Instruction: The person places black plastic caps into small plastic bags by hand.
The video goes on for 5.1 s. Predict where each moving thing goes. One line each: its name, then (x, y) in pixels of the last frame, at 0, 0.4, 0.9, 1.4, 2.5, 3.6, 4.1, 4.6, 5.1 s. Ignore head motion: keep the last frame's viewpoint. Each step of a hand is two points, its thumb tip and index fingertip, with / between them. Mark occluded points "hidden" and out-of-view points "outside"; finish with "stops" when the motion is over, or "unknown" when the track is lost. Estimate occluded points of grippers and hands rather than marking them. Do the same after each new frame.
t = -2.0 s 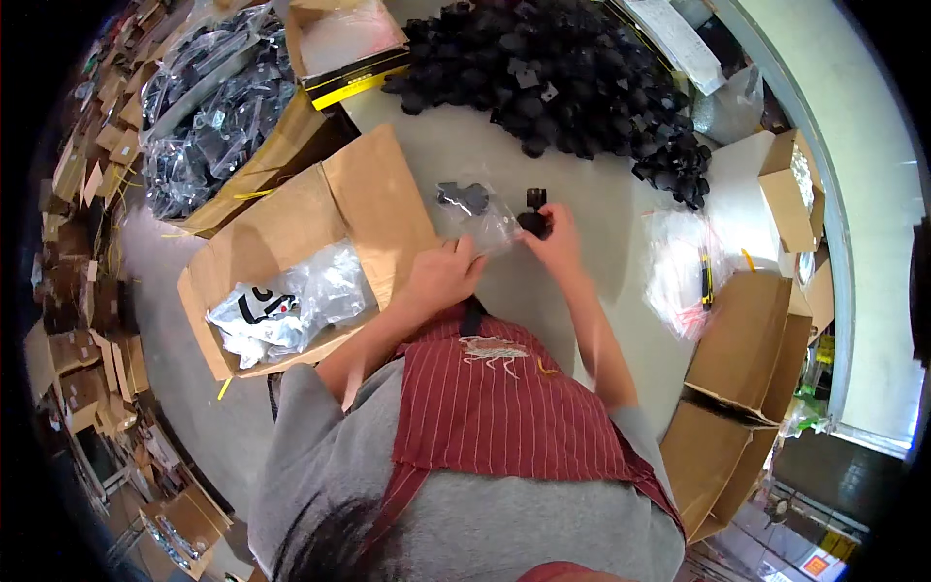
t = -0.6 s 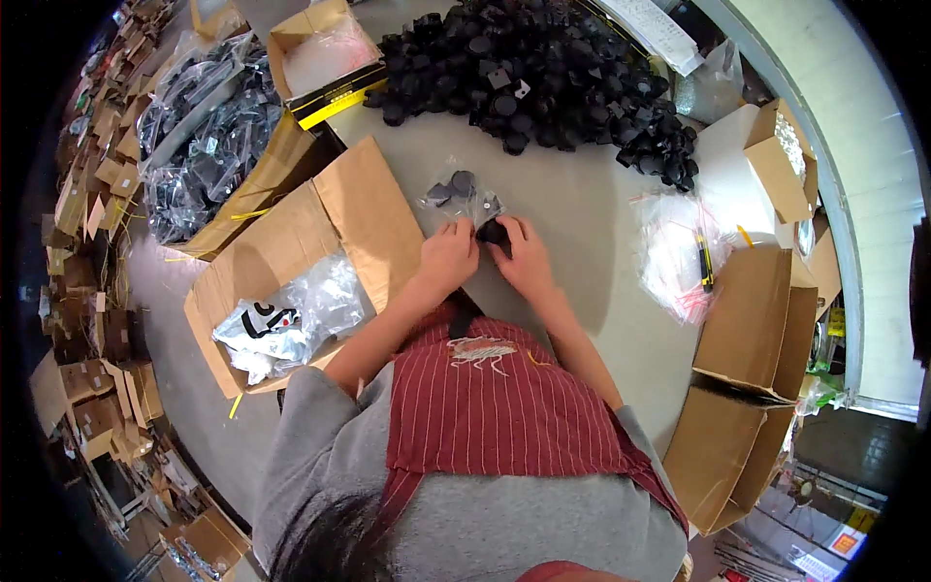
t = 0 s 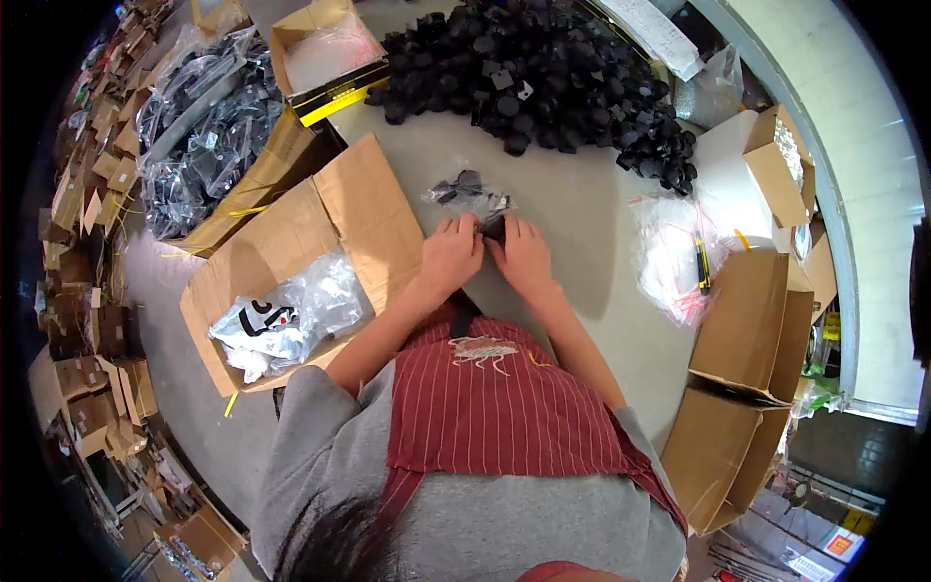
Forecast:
small clear zip bag: (468, 201) (466, 199) (462, 206) (496, 227) (512, 266) (558, 303) (796, 418) hidden hidden
pair of black plastic caps: (493, 223) (491, 215) (475, 206) hidden hidden hidden hidden hidden hidden
left hand: (475, 235)/(474, 223) (472, 237)/(466, 232) (482, 250)/(482, 238) (480, 224)/(475, 221) (511, 251)/(511, 243) (509, 233)/(508, 232) (482, 238)/(485, 234) (485, 242)/(484, 229) (526, 206)/(538, 201)
right hand: (493, 242)/(505, 210) (494, 243)/(501, 222) (484, 231)/(490, 231) (522, 241)/(517, 229) (529, 268)/(532, 255) (582, 311)/(570, 321) (776, 415)/(776, 409) (687, 215)/(692, 214) (565, 237)/(576, 214)

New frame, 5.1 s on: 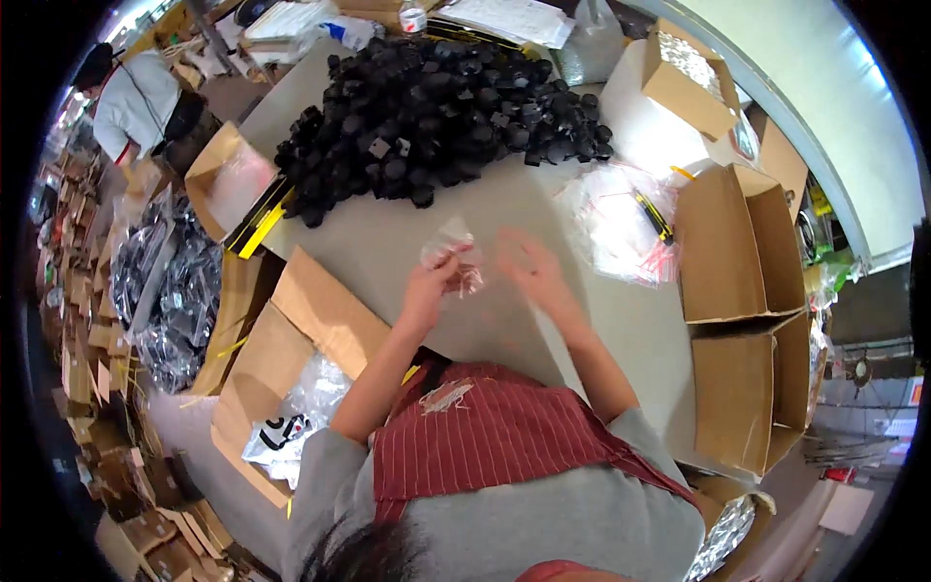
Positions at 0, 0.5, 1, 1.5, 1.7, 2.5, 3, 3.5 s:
small clear zip bag: (454, 258) (455, 284) (426, 302) (420, 284) (416, 243) (389, 255) (414, 251) (419, 256)
pair of black plastic caps: hidden hidden hidden hidden hidden (488, 266) (488, 276) (483, 291)
left hand: (449, 253)/(461, 242) (441, 279)/(456, 270) (463, 302)/(467, 320) (449, 298)/(446, 286) (438, 288)/(429, 275) (407, 294)/(408, 267) (434, 292)/(437, 263) (438, 298)/(441, 270)
right hand: (495, 266)/(499, 238) (494, 288)/(490, 289) (463, 312)/(467, 318) (468, 281)/(454, 264) (457, 267)/(444, 244) (485, 255)/(501, 250) (505, 289)/(494, 259) (488, 302)/(488, 275)

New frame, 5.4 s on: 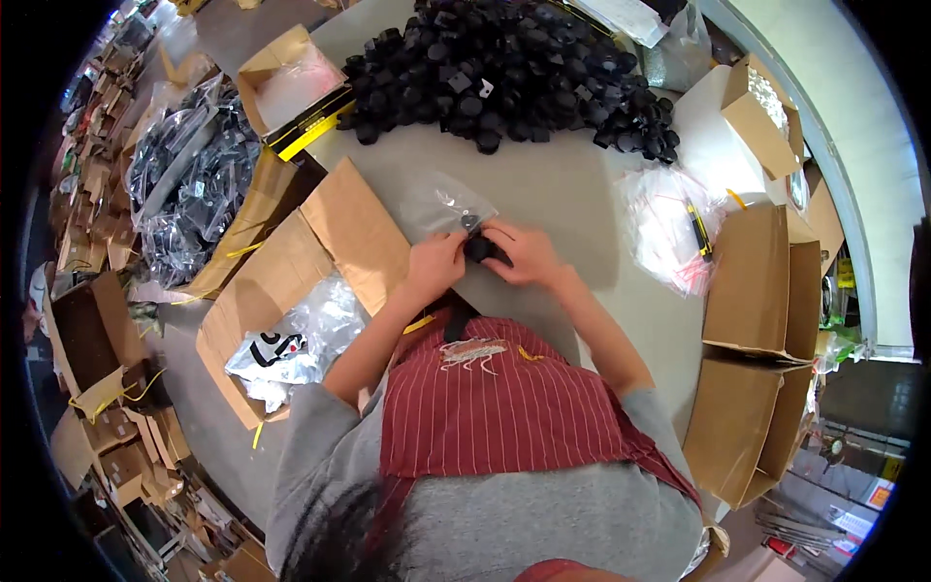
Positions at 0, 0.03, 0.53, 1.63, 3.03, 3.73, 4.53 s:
small clear zip bag: (448, 208) (448, 208) (453, 190) (457, 206) (453, 210) (452, 211) (459, 224)
pair of black plastic caps: (479, 242) (478, 242) (478, 222) (455, 201) (441, 195) (440, 195) (446, 211)
pair of black plastic caps: hidden hidden hidden hidden (511, 198) (507, 245) (481, 236)
left hand: (460, 247)/(463, 237) (460, 248)/(463, 237) (463, 239)/(453, 239) (457, 246)/(453, 234) (450, 259)/(441, 255) (462, 252)/(451, 252) (482, 268)/(472, 267)
right hand: (490, 262)/(486, 233) (489, 264)/(485, 234) (472, 243)/(486, 220) (479, 254)/(464, 231) (521, 195)/(521, 185) (509, 258)/(519, 253) (495, 247)/(493, 245)

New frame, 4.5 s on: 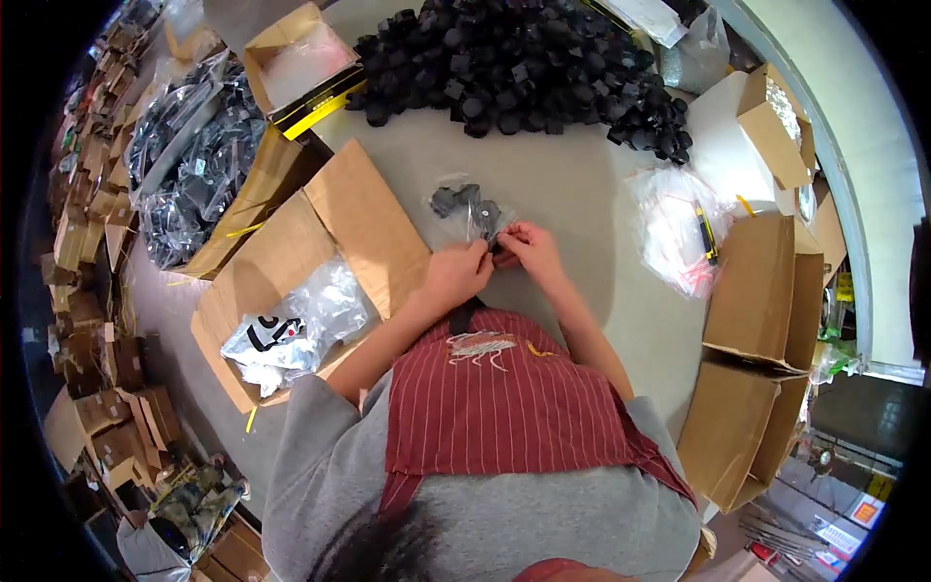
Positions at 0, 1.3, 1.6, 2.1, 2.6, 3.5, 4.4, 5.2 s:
small clear zip bag: (467, 212) (452, 220) (448, 218) (451, 220) (449, 220) (450, 218) (445, 208) (440, 215)
left hand: (489, 257)/(478, 257) (479, 265)/(474, 256) (469, 264)/(461, 257) (474, 264)/(462, 258) (471, 262)/(464, 258) (483, 271)/(474, 255) (463, 249)/(453, 245) (452, 243)/(444, 242)
right hand: (502, 237)/(500, 235) (497, 268)/(479, 255) (499, 244)/(482, 220) (477, 260)/(475, 246) (470, 238)/(471, 247) (473, 247)/(485, 252) (473, 236)/(476, 208) (480, 242)/(486, 229)

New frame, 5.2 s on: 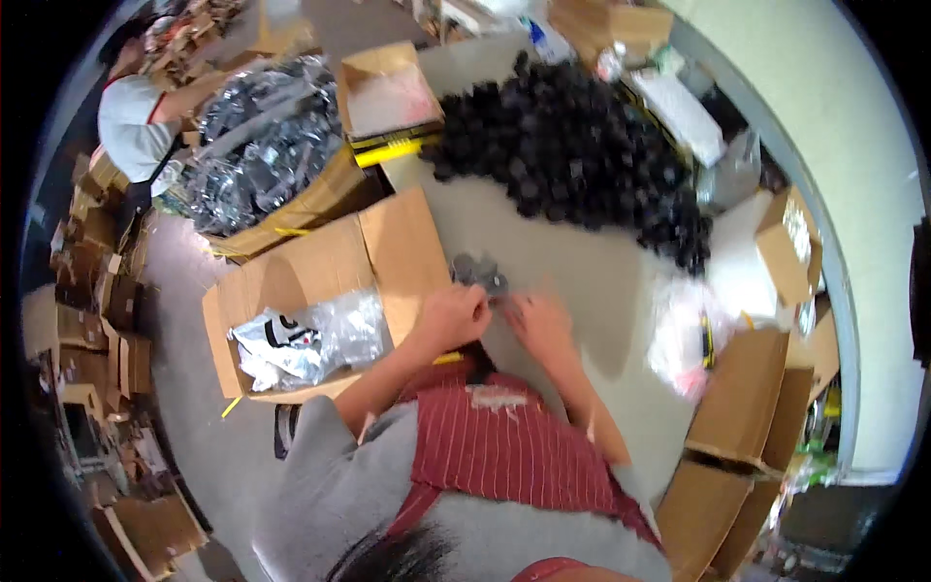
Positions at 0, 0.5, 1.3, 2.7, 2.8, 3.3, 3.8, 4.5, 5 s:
small clear zip bag: (479, 279) (524, 339) (549, 343) (769, 528) (745, 520) hidden hidden hidden hidden
small clear zip bag: hidden hidden hidden hidden hidden hidden (587, 291) (557, 286) (558, 291)
left hand: (484, 307)/(478, 304) (525, 305)/(525, 292) (544, 327)/(543, 320) (551, 312)/(557, 310) (550, 326)/(556, 324) (511, 302)/(515, 289) (583, 301)/(586, 296) (515, 265)/(533, 269) (505, 267)/(503, 246)
right hand: (507, 313)/(515, 303) (544, 333)/(552, 329) (558, 338)/(565, 327) (770, 465)/(775, 463) (733, 389)/(737, 392) (708, 323)/(710, 327) (557, 356)/(555, 333) (588, 313)/(584, 305) (571, 327)/(569, 329)

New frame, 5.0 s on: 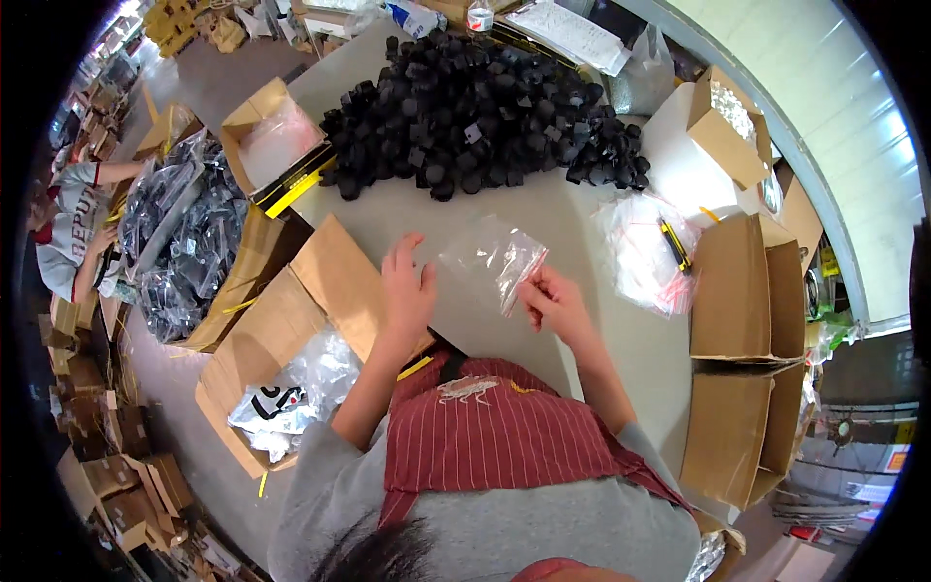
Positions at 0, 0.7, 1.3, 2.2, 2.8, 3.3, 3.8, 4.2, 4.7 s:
small clear zip bag: (495, 262) (477, 303) (448, 238) (431, 234) (459, 243) (461, 259) (453, 257) (449, 262) (442, 267)
pair of black plastic caps: hidden hidden hidden (528, 250) (548, 261) (497, 299) (482, 284) (472, 269) (443, 265)
left hand: (433, 260)/(424, 240) (498, 304)/(492, 310) (444, 277)/(435, 269) (438, 268)/(443, 239) (462, 282)/(468, 268) (474, 296)/(481, 277) (469, 296)/(471, 262) (467, 299)/(472, 261) (459, 298)/(464, 257)
right hand: (521, 291)/(521, 293) (507, 304)/(511, 308) (489, 250)/(488, 223) (558, 248)/(559, 236) (550, 266)/(559, 262) (500, 312)/(508, 299) (492, 289)/(490, 286) (481, 290)/(482, 276) (472, 276)/(471, 243)

